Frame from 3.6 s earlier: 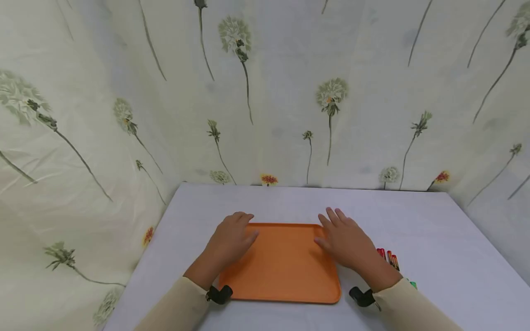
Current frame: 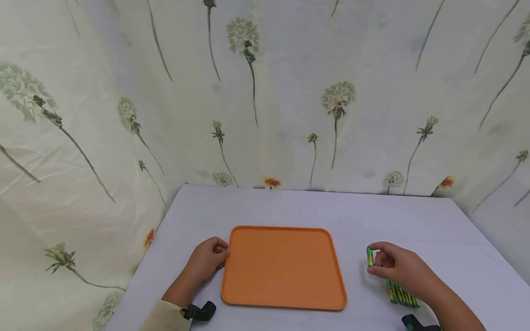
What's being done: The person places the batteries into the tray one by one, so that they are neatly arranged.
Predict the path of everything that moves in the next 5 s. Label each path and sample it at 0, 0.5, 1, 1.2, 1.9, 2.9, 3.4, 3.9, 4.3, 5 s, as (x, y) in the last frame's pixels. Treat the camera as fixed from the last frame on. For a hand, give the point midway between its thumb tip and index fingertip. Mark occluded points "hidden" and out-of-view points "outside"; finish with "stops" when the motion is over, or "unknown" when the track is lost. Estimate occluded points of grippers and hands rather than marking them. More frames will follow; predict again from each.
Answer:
green AA battery: (370, 257) (351, 250) (332, 243) (325, 242) (295, 242) (259, 246) (247, 252) (238, 259) (235, 258) (232, 258)
right hand: (373, 256) (354, 249) (338, 243) (332, 241) (302, 240) (268, 246) (255, 252) (247, 259) (245, 260) (241, 260)

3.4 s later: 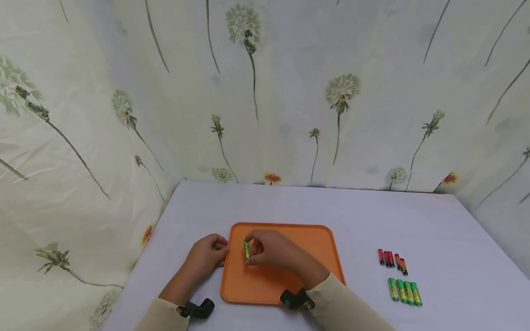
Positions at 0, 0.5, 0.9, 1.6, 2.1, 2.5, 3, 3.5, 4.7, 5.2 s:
green AA battery: (247, 250) (238, 256) (234, 256) stops
right hand: (256, 250) (247, 256) (245, 258) (241, 258) (243, 255) (271, 244) (317, 238) (377, 254) (412, 290) (414, 291)

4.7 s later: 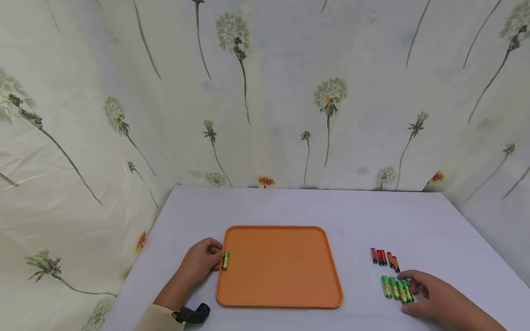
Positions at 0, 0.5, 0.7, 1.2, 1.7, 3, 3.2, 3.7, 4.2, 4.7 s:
green AA battery: (408, 291) (408, 291) (407, 291) (409, 293) (413, 289) (383, 259) (376, 257) (362, 253) (344, 251) (320, 252)
right hand: (403, 287) (405, 287) (405, 287) (406, 288) (409, 285) (382, 257) (376, 256) (363, 252) (347, 249) (324, 250)

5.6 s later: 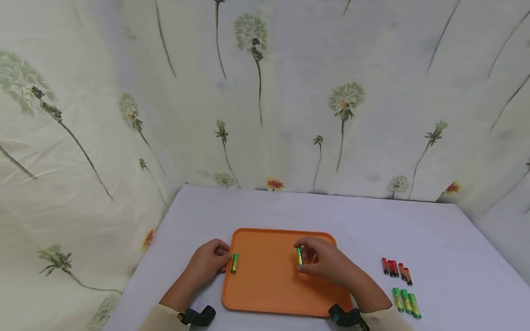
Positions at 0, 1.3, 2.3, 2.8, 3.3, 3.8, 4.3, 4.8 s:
green AA battery: (300, 256) (257, 254) (239, 261) stops
right hand: (303, 254) (263, 253) (247, 261) (245, 263) (245, 263) (246, 260) (255, 258) (274, 257)

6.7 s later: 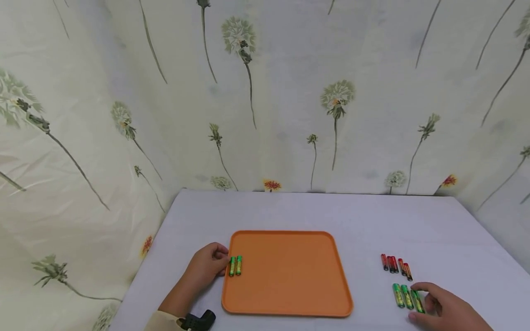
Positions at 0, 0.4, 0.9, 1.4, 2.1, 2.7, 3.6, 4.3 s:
green AA battery: (417, 302) (416, 302) (416, 302) (417, 301) (402, 283) (372, 271) (341, 253) (310, 245)
right hand: (411, 298) (414, 298) (414, 300) (414, 298) (401, 279) (374, 268) (345, 251) (315, 243)

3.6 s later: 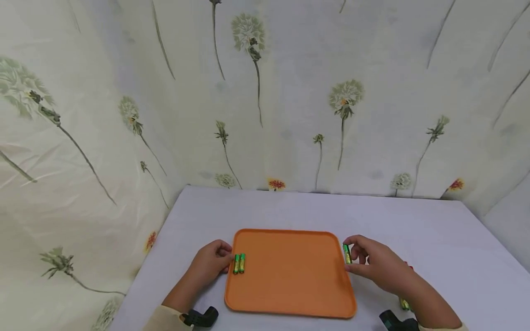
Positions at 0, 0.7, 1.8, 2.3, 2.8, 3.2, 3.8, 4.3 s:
green AA battery: (347, 255) (316, 245) (271, 253) (258, 256) (252, 262) (249, 263) (246, 262) (244, 262)
right hand: (350, 253) (320, 244) (278, 252) (265, 254) (259, 261) (256, 263) (252, 263) (250, 263)

